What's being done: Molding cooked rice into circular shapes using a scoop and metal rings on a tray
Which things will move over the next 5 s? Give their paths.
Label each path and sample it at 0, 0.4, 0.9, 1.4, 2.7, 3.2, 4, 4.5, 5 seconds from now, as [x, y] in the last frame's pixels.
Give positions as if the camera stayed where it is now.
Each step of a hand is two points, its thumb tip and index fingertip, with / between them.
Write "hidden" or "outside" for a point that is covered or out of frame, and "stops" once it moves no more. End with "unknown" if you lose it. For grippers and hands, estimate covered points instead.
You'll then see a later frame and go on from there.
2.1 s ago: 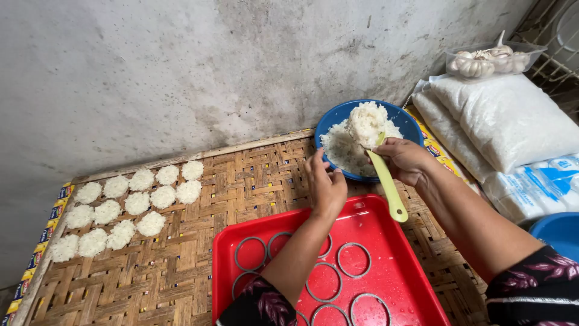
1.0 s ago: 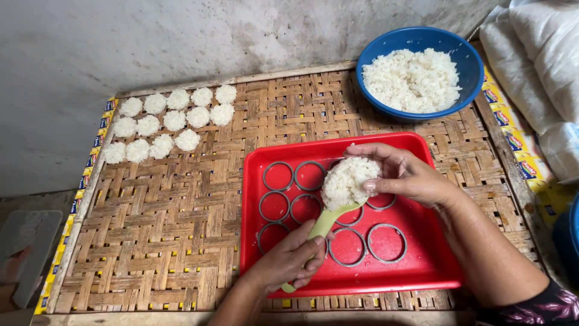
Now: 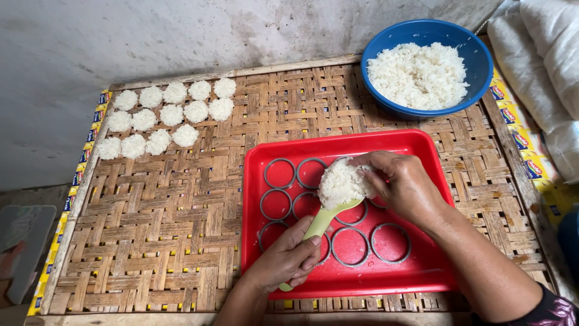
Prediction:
light green plastic rice scoop: [325, 216] [322, 202] [321, 205] [321, 233] [323, 251] stops
small clump of cooked rice: hidden hidden [380, 165] [399, 212] [385, 234] stops
left hand: [318, 239]/[331, 224] [317, 225]/[326, 217] [314, 230]/[328, 220] [310, 265]/[325, 252] [316, 281]/[330, 269] stops
right hand: [368, 178]/[355, 164] [364, 180]/[356, 148] [373, 188]/[367, 157] [417, 219]/[393, 196] [405, 241]/[398, 233] [400, 229]/[393, 222] [403, 250]/[393, 243] [393, 227]/[386, 219] [397, 229]/[391, 222]

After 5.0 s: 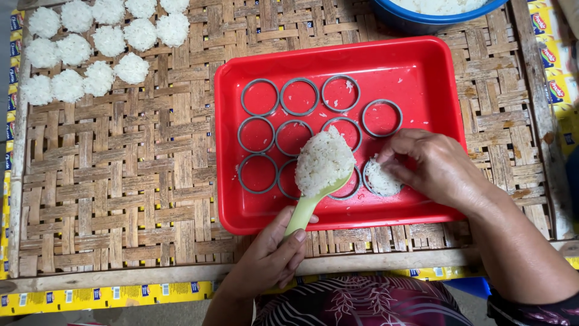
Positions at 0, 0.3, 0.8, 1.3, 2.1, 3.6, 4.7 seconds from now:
light green plastic rice scoop: [309, 201] [308, 201] [309, 204] [310, 206] [306, 207] [278, 200] [276, 201]
small clump of cooked rice: hidden hidden hidden hidden [350, 154] [334, 181] [334, 186]
left hand: [302, 237]/[316, 217] [302, 237]/[318, 221] [303, 238]/[318, 221] [302, 242]/[317, 222] [299, 242]/[313, 224] [273, 236]/[289, 219] [271, 238]/[286, 221]
right hand: [395, 169]/[388, 161] [409, 167]/[406, 156] [398, 164]/[403, 161] [343, 184]/[320, 150] [352, 171]/[336, 147] [359, 193]/[330, 180] [352, 184]/[346, 174]

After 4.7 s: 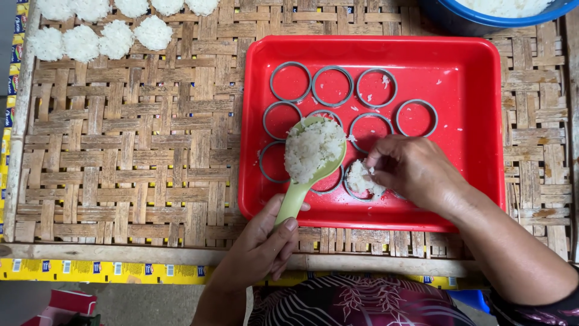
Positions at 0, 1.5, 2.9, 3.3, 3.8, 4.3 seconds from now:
right hand: [378, 178]/[374, 167] [385, 190]/[392, 186] [379, 177]/[368, 169] [363, 139]/[373, 136] [297, 173]/[290, 130] [317, 166]/[288, 150]

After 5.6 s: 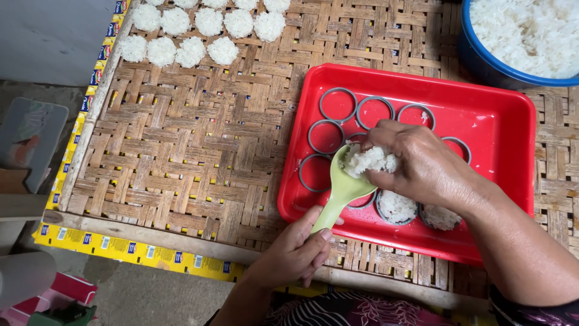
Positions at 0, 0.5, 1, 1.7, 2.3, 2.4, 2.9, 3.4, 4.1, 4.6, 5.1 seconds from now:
light green plastic rice scoop: [341, 195] [338, 194] [322, 187] [309, 184] [310, 183] [310, 183] [311, 182] [309, 183] [309, 182] [311, 184] [323, 190]
small clump of cooked rice: [380, 159] [398, 147] [395, 150] [355, 186] [353, 191] [353, 190] [350, 188] [353, 188] [348, 190] stops
small clump of cooked rice: hidden [359, 161] [341, 150] [326, 149] [327, 148] [328, 148] [328, 148] [327, 148] [327, 149] [327, 151] [342, 154]
left hand: [327, 234]/[340, 223] [323, 235]/[339, 224] [311, 227]/[325, 214] [300, 223]/[314, 209] [301, 221]/[315, 206] [302, 222]/[314, 207] [301, 221]/[315, 206] [300, 221]/[314, 208] [301, 222]/[314, 206] [301, 224]/[314, 206] [311, 234]/[316, 214]
right hand: [377, 177]/[367, 155] [384, 167]/[380, 155] [401, 163]/[376, 148] [370, 195]/[363, 180] [373, 190]/[367, 183] [375, 194]/[371, 181] [355, 187]/[370, 177] [375, 187]/[366, 183] [365, 201]/[366, 195] [359, 198]/[360, 194] [339, 170]/[341, 128]

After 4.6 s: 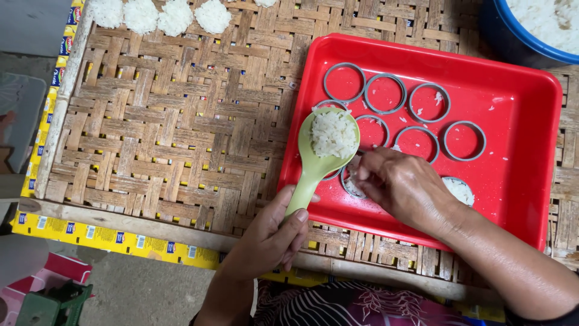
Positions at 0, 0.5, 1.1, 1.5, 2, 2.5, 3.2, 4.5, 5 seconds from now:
light green plastic rice scoop: [314, 170] [328, 178] [307, 163] [283, 142] [286, 141] [286, 142] [287, 142] outside outside
small clump of cooked rice: [353, 181] [368, 173] stops
small clump of cooked rice: [333, 134] [351, 139] [373, 112] [325, 158] [324, 156] [323, 157] [320, 160] [371, 139] hidden
left hand: [303, 215]/[317, 194] [313, 227]/[319, 204] [295, 215]/[305, 194] [281, 193]/[289, 168] [279, 187]/[292, 170] [279, 187]/[292, 170] [283, 192]/[291, 175] [484, 36]/outside outside
right hand: [366, 186]/[368, 182] [347, 157]/[351, 109] [367, 130]/[360, 92] [351, 162]/[308, 152] [341, 154]/[328, 146] [345, 155]/[340, 148] [342, 160]/[343, 156] outside outside

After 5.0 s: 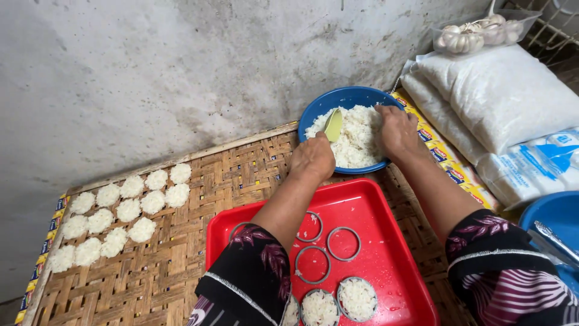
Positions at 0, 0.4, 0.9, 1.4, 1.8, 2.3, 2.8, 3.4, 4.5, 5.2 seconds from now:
light green plastic rice scoop: [329, 136] [337, 138] [348, 145] [352, 143] [347, 139] [342, 143] [346, 146] [344, 144] [337, 148] [273, 220]
large scoopful of cooked rice: hidden hidden hidden [365, 124] [363, 113] [354, 116] [364, 121] [360, 120] [354, 122] [291, 191]
left hand: [322, 150]/[321, 146] [329, 146]/[329, 137] [344, 148]/[343, 140] [348, 145]/[348, 141] [341, 143]/[346, 138] [336, 149]/[340, 143] [339, 152]/[343, 143] [337, 150]/[340, 142] [331, 153]/[333, 145] [262, 235]/[272, 216]
right hand: [383, 132]/[375, 108] [383, 130]/[376, 114] [386, 130]/[375, 117] [386, 125]/[372, 102] [376, 111]/[379, 108] [364, 127]/[367, 113] [364, 101]/[361, 101] [388, 109]/[373, 107] [376, 112]/[370, 107] [306, 180]/[302, 172]

